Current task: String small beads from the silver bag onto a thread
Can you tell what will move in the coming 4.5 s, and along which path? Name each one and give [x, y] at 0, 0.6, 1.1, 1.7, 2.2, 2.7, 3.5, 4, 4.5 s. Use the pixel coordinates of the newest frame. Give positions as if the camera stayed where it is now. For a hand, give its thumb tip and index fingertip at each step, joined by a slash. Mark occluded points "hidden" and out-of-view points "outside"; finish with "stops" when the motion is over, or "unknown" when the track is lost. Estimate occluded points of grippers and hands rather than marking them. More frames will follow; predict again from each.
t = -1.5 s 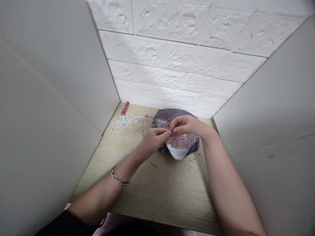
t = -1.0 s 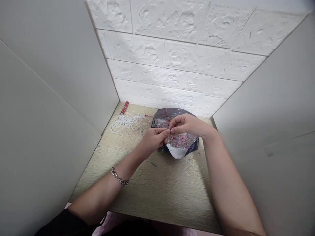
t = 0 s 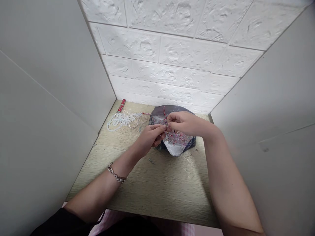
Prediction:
right hand: [172, 125]/[174, 128] [173, 123]/[172, 126] [186, 128]/[181, 129] [188, 125]/[181, 123] [186, 123]/[179, 120] [190, 122]/[183, 121] [190, 123]/[183, 123] [186, 126]/[179, 122] [187, 127]/[180, 127]

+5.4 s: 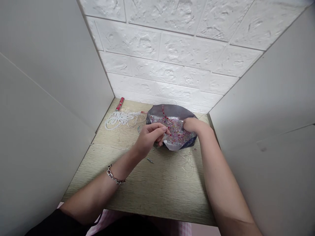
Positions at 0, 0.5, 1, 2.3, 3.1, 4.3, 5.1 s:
left hand: [167, 128]/[168, 135] [168, 130]/[169, 137] [169, 131]/[170, 138] [172, 134]/[172, 142] [173, 136]/[172, 143] [170, 132]/[170, 140] [169, 133]/[170, 140]
right hand: [186, 128]/[184, 129] [184, 128]/[178, 130] [172, 120]/[177, 136] [187, 129]/[185, 128] [185, 131]/[184, 128] [179, 125]/[182, 125] [186, 124]/[178, 121]

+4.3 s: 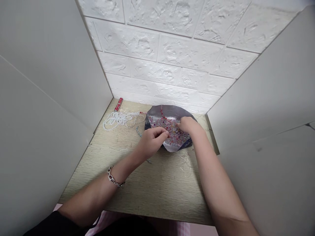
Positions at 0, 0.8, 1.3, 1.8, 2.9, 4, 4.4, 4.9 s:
thread strung with red beads: [165, 123] [164, 122] [164, 121] [162, 120] [162, 119] [161, 118] stops
left hand: [169, 133]/[168, 140] [168, 133]/[169, 141] [166, 131]/[167, 138] [156, 123]/[157, 127] [155, 123]/[155, 126] [155, 122]/[155, 126] stops
right hand: [178, 126]/[180, 125] [184, 124]/[177, 122] [185, 124]/[177, 122] [183, 126]/[176, 125] [184, 124]/[176, 122] [177, 125]/[169, 123] [171, 128]/[161, 126] [169, 125]/[160, 123]

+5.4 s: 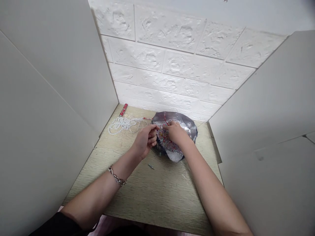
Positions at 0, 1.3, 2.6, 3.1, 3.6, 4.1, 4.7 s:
left hand: [157, 126]/[157, 130] [154, 127]/[153, 136] [155, 128]/[154, 136] [156, 128]/[155, 136] [155, 128]/[154, 137] [158, 129]/[157, 137] [159, 127]/[160, 131]
right hand: [171, 132]/[165, 130] [169, 141]/[163, 142] [160, 132]/[154, 132] [156, 131]/[156, 134] [162, 133]/[159, 135] [160, 126]/[160, 130] [162, 123]/[159, 124]

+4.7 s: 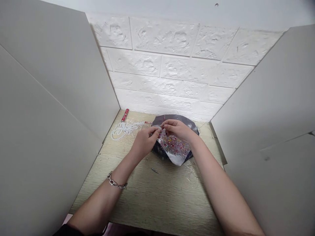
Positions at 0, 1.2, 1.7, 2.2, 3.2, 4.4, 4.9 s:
right hand: [163, 127]/[160, 128] [161, 128]/[160, 128] [161, 128]/[160, 128] [162, 128]/[161, 127] [160, 128]/[159, 128] [163, 126]/[164, 132] [173, 137]/[169, 139]

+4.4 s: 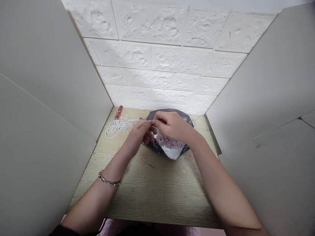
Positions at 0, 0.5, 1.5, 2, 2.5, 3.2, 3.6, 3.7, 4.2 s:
thread strung with red beads: [153, 126] [159, 123] [159, 124] [159, 123] [158, 123] stops
left hand: [154, 121]/[156, 128] [156, 126]/[156, 133] [156, 127]/[157, 135] [155, 127]/[157, 134] [158, 129]/[160, 133] [160, 130]/[159, 137] [159, 130]/[157, 139] [159, 130]/[157, 139] [159, 130]/[160, 135]
right hand: [155, 121]/[157, 127] [168, 132]/[164, 134] [164, 136]/[163, 138] [163, 137]/[162, 139] [162, 125]/[162, 124] [161, 128]/[160, 127] stops

